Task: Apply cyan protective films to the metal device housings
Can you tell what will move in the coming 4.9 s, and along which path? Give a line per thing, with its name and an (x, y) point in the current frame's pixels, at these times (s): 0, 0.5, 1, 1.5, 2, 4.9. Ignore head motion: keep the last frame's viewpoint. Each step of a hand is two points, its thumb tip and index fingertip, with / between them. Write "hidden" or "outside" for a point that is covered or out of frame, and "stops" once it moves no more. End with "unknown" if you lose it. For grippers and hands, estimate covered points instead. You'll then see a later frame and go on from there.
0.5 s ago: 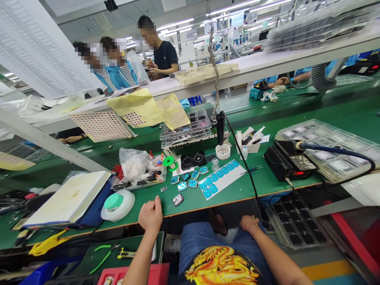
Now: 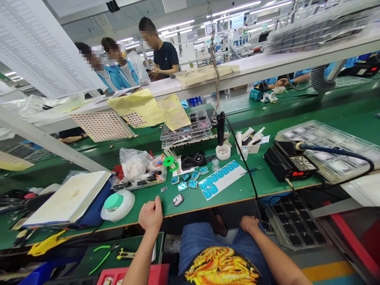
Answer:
left hand: (157, 198)/(156, 211) (157, 199)/(156, 212) (157, 199)/(156, 211) (157, 198)/(156, 212) (157, 199)/(157, 211) (141, 187)/(146, 198)
right hand: (240, 224)/(244, 222) (241, 225)/(244, 223) (240, 225)/(244, 223) (238, 227)/(242, 224) (194, 249)/(196, 248) (193, 239)/(193, 242)

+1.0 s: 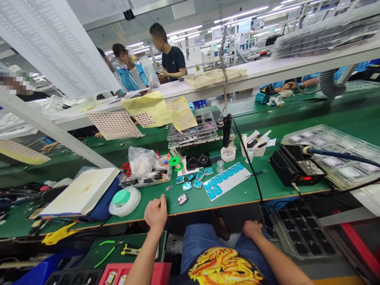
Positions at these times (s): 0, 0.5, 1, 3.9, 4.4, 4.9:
left hand: (162, 197)/(161, 209) (163, 196)/(161, 209) (163, 197)/(162, 209) (148, 184)/(153, 195) (154, 187)/(158, 196) (157, 186)/(160, 197)
right hand: (243, 229)/(247, 227) (241, 230)/(246, 227) (197, 249)/(199, 248) (196, 239)/(196, 242) unknown

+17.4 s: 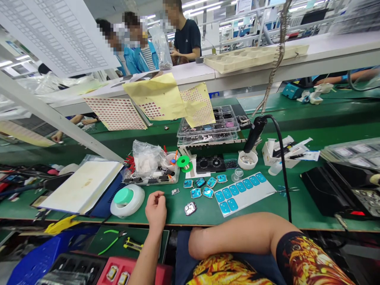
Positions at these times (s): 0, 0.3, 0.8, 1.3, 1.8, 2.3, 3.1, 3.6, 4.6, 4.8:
right hand: (201, 255)/(201, 259) (201, 254)/(201, 259) (200, 255)/(197, 260) (194, 255)/(193, 261) (193, 256)/(192, 261) (199, 255)/(196, 261) (200, 255)/(200, 260) stops

